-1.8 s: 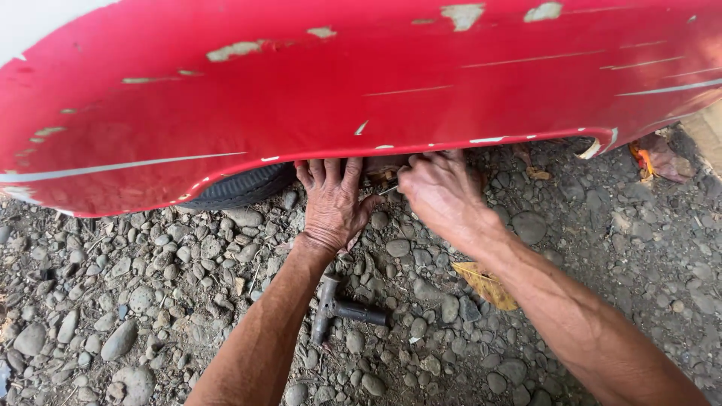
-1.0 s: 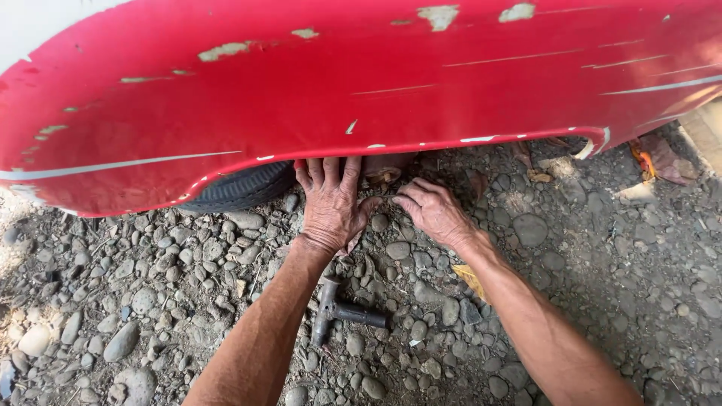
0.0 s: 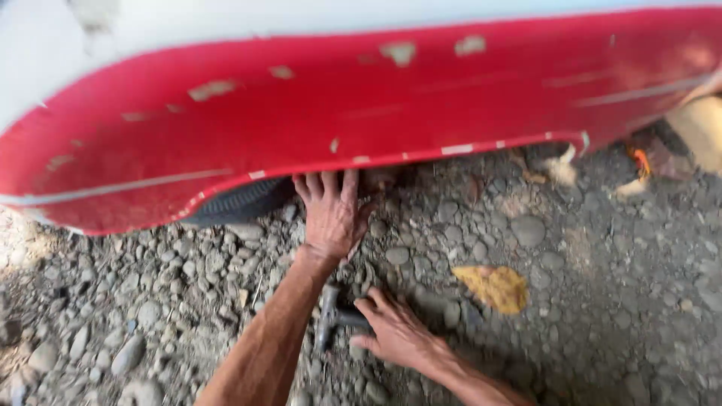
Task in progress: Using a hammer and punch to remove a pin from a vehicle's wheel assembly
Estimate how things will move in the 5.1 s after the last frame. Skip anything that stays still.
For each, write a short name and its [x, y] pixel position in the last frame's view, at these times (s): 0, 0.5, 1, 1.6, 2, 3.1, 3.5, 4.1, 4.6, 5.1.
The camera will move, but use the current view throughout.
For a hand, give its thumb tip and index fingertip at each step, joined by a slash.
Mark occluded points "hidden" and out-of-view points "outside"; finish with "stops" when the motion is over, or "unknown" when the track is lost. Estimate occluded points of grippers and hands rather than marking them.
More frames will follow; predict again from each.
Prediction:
short-handled metal hammer: [341, 317] [396, 306] [460, 207] [457, 202] [446, 208] [361, 295] [357, 289] [420, 258] [485, 183] [436, 210]
left hand: [375, 206]/[353, 154] [370, 216]/[365, 160] [362, 218]/[367, 176] [365, 215]/[374, 183] [362, 216]/[371, 179] [368, 213]/[377, 176] [366, 208]/[376, 172] [371, 212]/[384, 164] stops
right hand: [355, 331]/[358, 299] [386, 330]/[386, 311] [457, 210]/[435, 222] [460, 203]/[440, 222] [444, 209]/[422, 227] [389, 207]/[389, 201] [356, 305]/[370, 277] [415, 271]/[413, 271] [465, 191]/[457, 201] [435, 209]/[424, 221]

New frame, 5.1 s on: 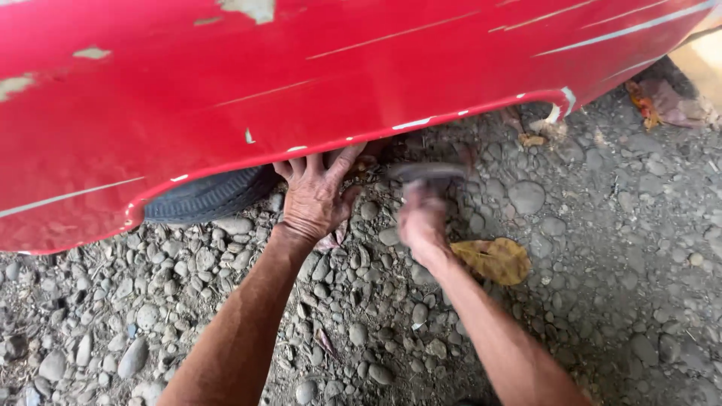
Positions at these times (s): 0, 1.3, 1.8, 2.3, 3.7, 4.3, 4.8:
short-handled metal hammer: [424, 182] [356, 278] [356, 278] [356, 278] [477, 168] [452, 163] [404, 188]
thin metal punch tool: hidden hidden [375, 176] [375, 171] [392, 169] hidden hidden
right hand: [425, 180]/[415, 194] [364, 200]/[366, 193] [389, 175]/[391, 181] [384, 174]/[385, 160] [454, 173]/[436, 181] [437, 173]/[429, 188] [398, 180]/[393, 204]

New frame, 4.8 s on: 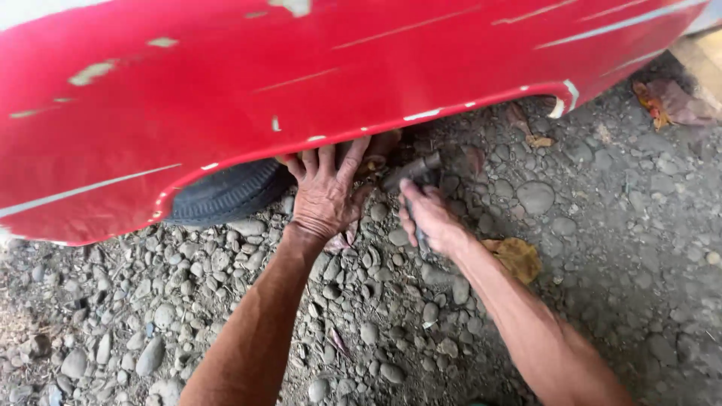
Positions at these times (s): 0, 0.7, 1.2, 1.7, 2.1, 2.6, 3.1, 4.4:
short-handled metal hammer: [414, 182] [369, 274] [369, 274] [369, 274] [369, 274] [371, 267] [397, 255] [425, 164]
thin metal punch tool: hidden hidden hidden hidden [390, 172] [401, 160] [401, 160] hidden
right hand: [407, 175]/[402, 198] [378, 209]/[383, 202] [383, 189]/[383, 185] [408, 184]/[403, 174] [411, 174]/[408, 161] [377, 291]/[389, 266] [397, 268]/[401, 265] [426, 168]/[423, 192]

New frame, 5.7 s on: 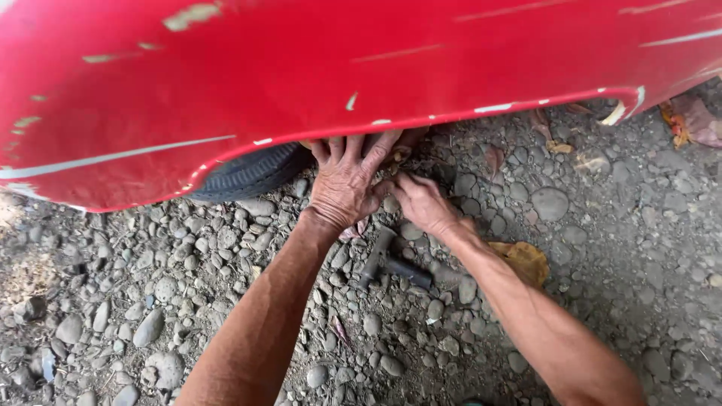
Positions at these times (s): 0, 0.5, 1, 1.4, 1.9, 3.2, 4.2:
short-handled metal hammer: [389, 261] [389, 261] [386, 261] [520, 194] [487, 176] [425, 208] [379, 286]
right hand: [401, 189]/[394, 182] [404, 223]/[420, 211] [404, 281]/[395, 253] [495, 189]/[487, 195] [472, 174]/[464, 184] [403, 213]/[408, 228] [404, 189]/[409, 179]

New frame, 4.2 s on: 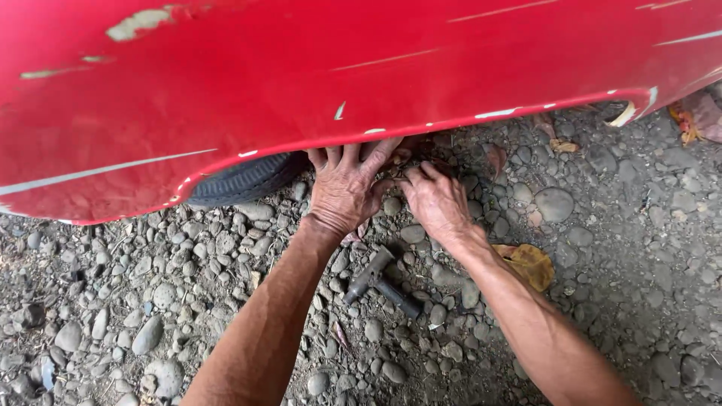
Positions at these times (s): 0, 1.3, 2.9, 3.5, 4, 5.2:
short-handled metal hammer: [380, 282] [445, 241] [411, 169] [357, 309] stops
left hand: [391, 184]/[404, 131] [383, 179]/[402, 121] [388, 180]/[404, 125] [387, 181]/[397, 123] [385, 200]/[370, 111] [383, 181]/[388, 131]
right hand: [404, 183]/[409, 172] [433, 254]/[429, 246] [411, 185]/[407, 207] [386, 188]/[386, 182] [398, 202]/[399, 192] [394, 185]/[396, 180]

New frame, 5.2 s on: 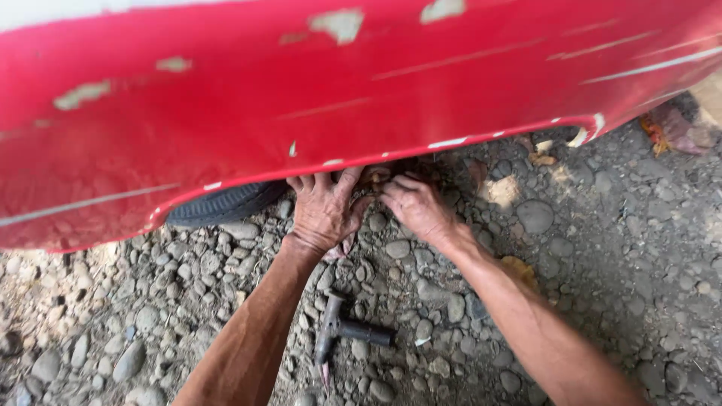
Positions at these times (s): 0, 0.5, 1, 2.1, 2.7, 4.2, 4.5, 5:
short-handled metal hammer: [343, 329] [345, 323] [398, 278] [470, 176] [410, 200] [368, 301] stops
right hand: [381, 199]/[384, 194] [359, 340]/[361, 312] [399, 292]/[392, 284] [467, 175]/[447, 195] [422, 193]/[408, 213] [399, 209]/[392, 198] [393, 193]/[388, 184] [394, 191]/[391, 176]

